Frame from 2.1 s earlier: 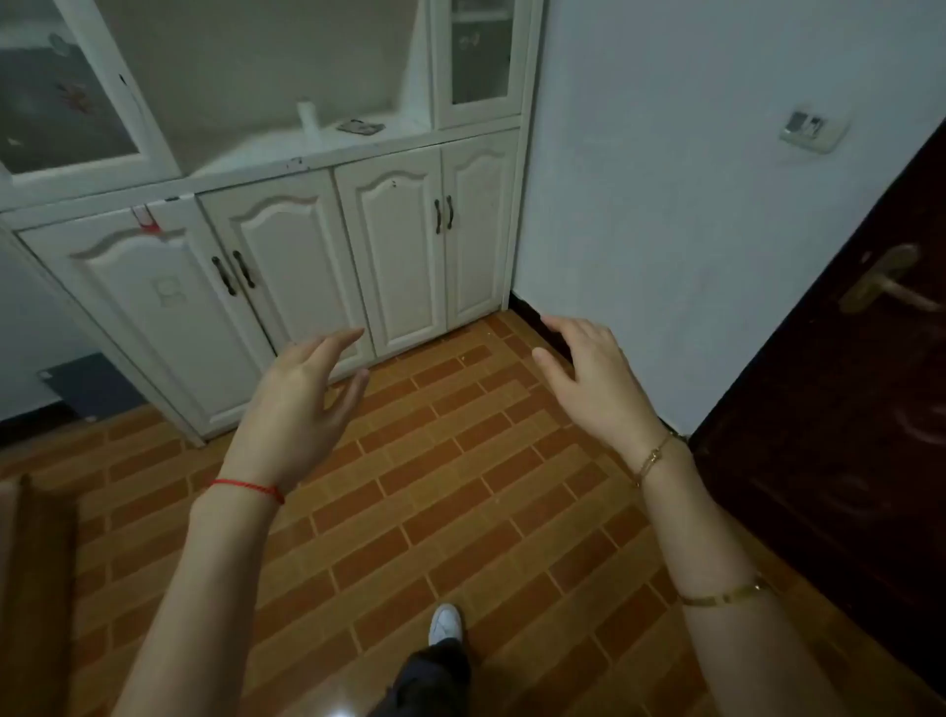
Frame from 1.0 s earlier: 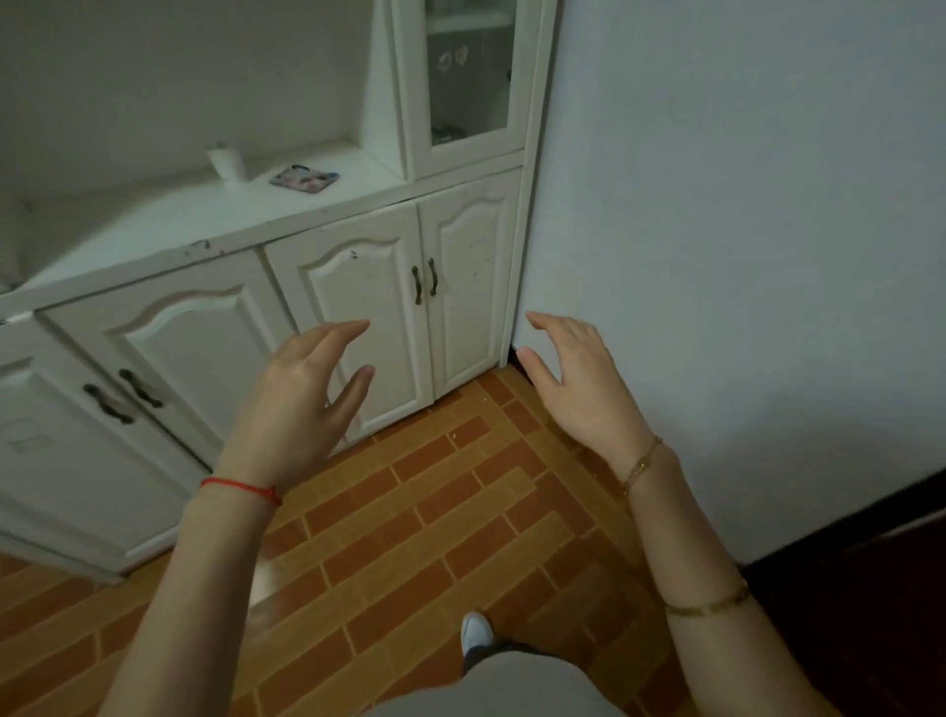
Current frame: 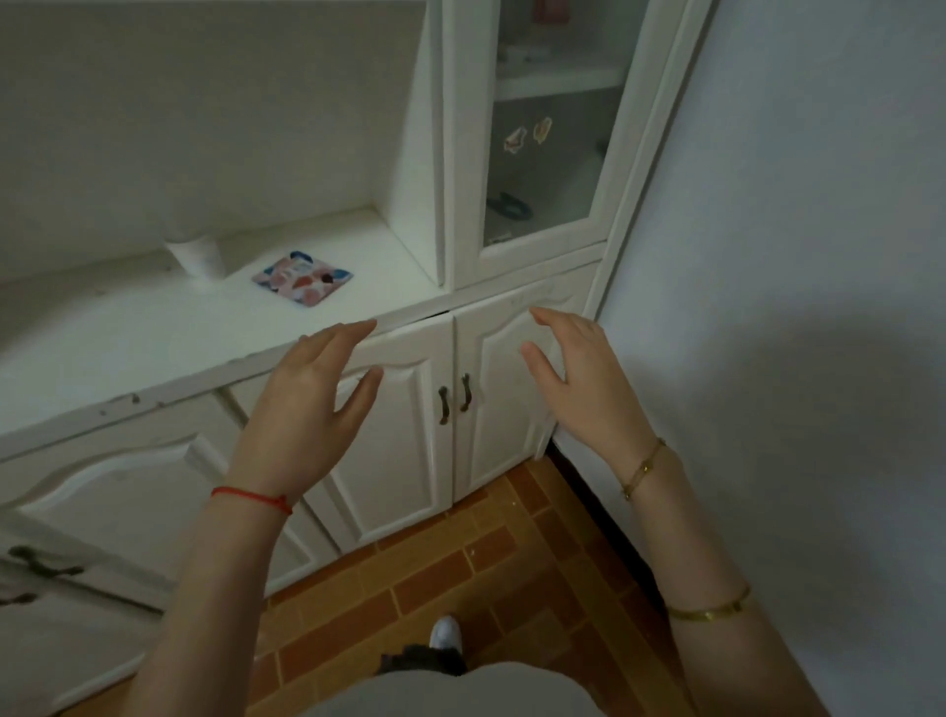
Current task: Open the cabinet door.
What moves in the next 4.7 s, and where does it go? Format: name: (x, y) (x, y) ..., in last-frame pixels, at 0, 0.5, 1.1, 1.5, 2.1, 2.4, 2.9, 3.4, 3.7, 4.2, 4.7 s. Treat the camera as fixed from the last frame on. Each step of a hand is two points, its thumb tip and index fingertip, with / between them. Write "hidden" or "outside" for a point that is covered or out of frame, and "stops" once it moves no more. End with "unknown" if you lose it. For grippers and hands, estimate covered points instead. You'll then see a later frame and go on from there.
white glass-paneled cabinet door: (556, 126) (556, 126) (556, 126) (556, 126) outside outside outside outside outside outside outside
left hand: (376, 375)/(370, 327) (395, 294)/(388, 257) (422, 90)/(405, 38) outside outside outside outside outside outside outside outside
right hand: (528, 344)/(532, 309) (511, 281)/(515, 252) (517, 60)/(522, 28) outside outside outside outside outside outside outside outside

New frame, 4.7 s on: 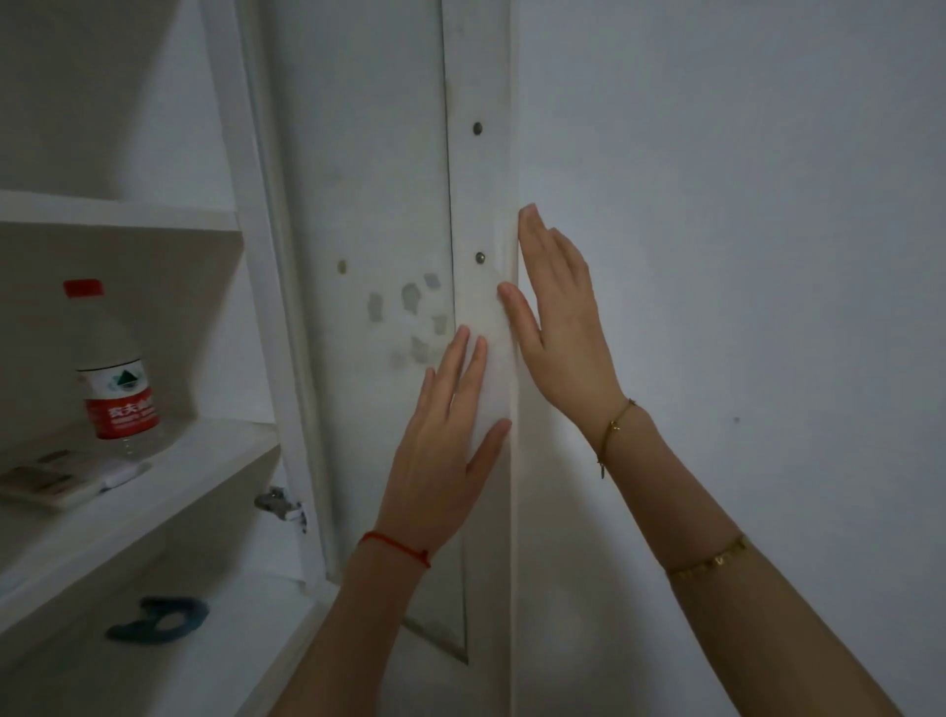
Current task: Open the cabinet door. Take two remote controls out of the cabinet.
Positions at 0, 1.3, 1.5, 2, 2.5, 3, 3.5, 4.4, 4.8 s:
white glass-paneled cabinet door: (387, 288) (423, 282) stops
cream TV remote with colored buttons: (41, 486) (41, 486) (41, 486) (41, 486) (41, 486) (50, 485) (61, 477) (165, 638) outside
white remote with display: (95, 469) (95, 469) (95, 469) (95, 469) (95, 469) (89, 466) (99, 467) (226, 567) (226, 712)
left hand: (507, 413)/(476, 338) (496, 397)/(474, 336) (441, 412)/(419, 354) (156, 512)/(113, 465) (37, 470)/(19, 479) (55, 470)/(17, 486) (81, 484)/(68, 485) (215, 655)/(167, 643) outside
right hand: (509, 279)/(532, 216) (500, 284)/(509, 241) (434, 315)/(436, 270) (208, 422)/(198, 390) (105, 447)/(129, 461) (97, 470)/(126, 452) (107, 467)/(102, 463) (251, 590)/(235, 569) outside

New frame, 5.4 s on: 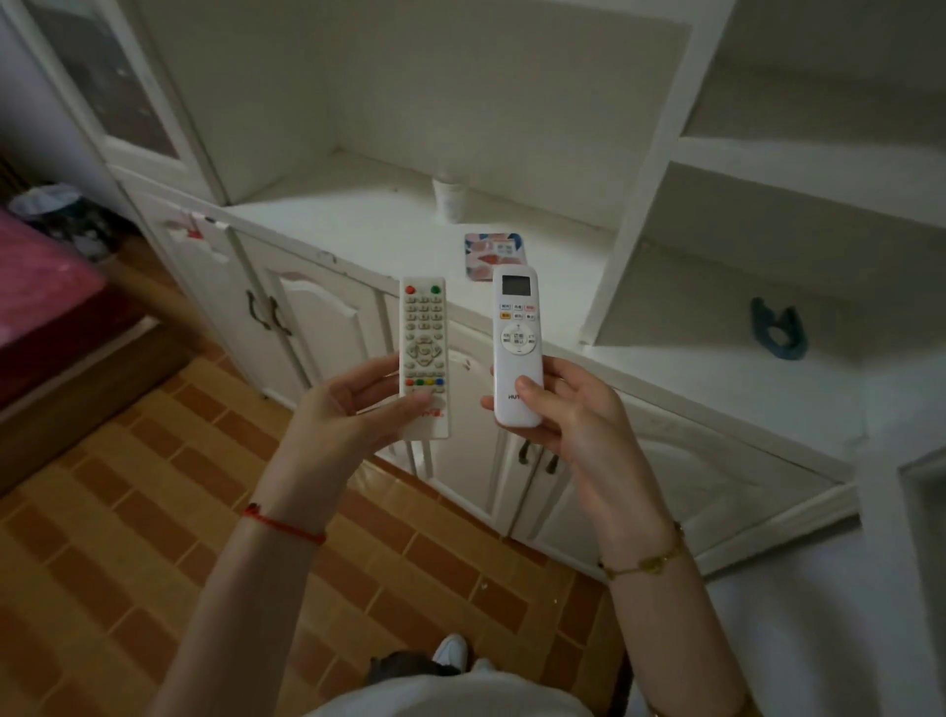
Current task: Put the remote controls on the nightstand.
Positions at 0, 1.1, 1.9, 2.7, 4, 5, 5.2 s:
cream TV remote with colored buttons: (424, 356) outside outside outside hidden outside outside
white remote with display: (517, 346) outside outside outside hidden outside outside
left hand: (426, 404)/(427, 362) outside outside outside unknown
right hand: (515, 385)/(518, 355) outside outside outside unknown

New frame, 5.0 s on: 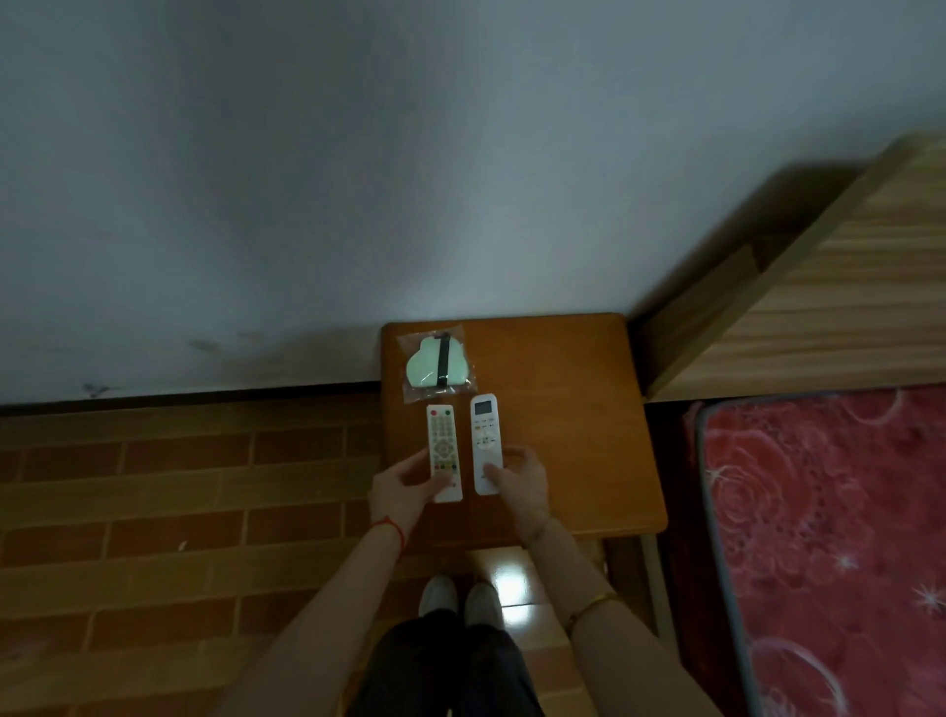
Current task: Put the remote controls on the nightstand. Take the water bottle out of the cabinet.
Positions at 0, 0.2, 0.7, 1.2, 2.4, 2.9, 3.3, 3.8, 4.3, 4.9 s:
white remote with display: (486, 442) (479, 447) (478, 451) (481, 452) (462, 451) (462, 451) (462, 451) hidden hidden hidden
left hand: (451, 477)/(434, 448) (453, 477)/(436, 452) (459, 479)/(441, 455) (458, 486)/(440, 454) outside unknown
right hand: (484, 470)/(499, 453) (481, 470)/(493, 456) (486, 476)/(497, 464) (488, 478)/(494, 462) outside/(454, 584) unknown

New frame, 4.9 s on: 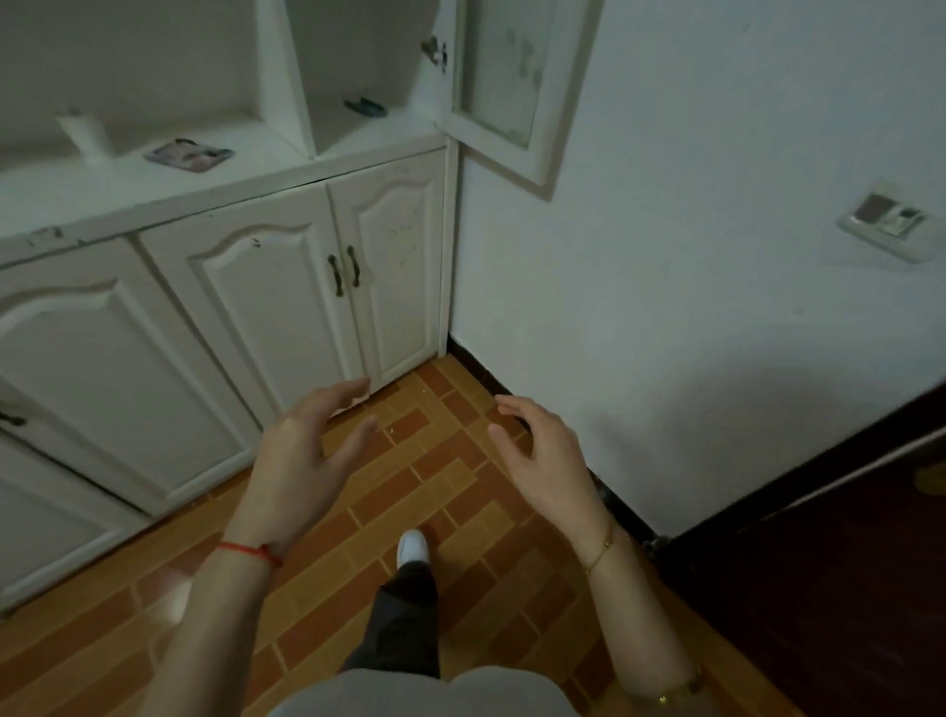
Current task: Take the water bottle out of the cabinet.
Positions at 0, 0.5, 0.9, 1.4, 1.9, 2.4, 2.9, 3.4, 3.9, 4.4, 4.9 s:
water bottle with red cap and label: hidden outside outside outside outside outside outside outside outside outside (161, 57)
left hand: (376, 418)/(371, 377) (379, 197)/(375, 177) (394, 143)/(389, 124) (403, 23)/(394, 3) outside outside outside outside outside (310, 28)/(282, 40) (238, 127)/(205, 138)
right hand: (490, 422)/(492, 392) (459, 215)/(462, 199) (456, 159)/(458, 149) (445, 28)/(444, 16) outside outside outside outside outside outside outside

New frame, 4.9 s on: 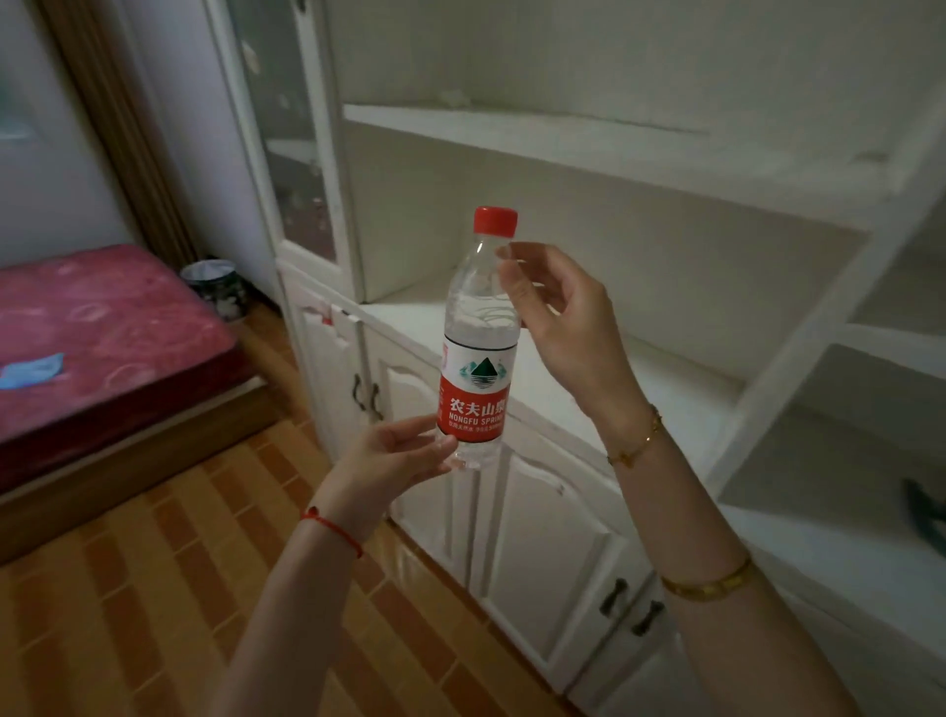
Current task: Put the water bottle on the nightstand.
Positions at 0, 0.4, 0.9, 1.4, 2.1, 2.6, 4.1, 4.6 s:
water bottle with red cap and label: (480, 343) (211, 357) outside outside outside outside outside outside
left hand: (455, 448)/(453, 422) (204, 457)/(212, 436) outside outside outside outside outside outside
right hand: (503, 261)/(501, 254) (190, 277)/(198, 266) outside outside outside outside outside outside

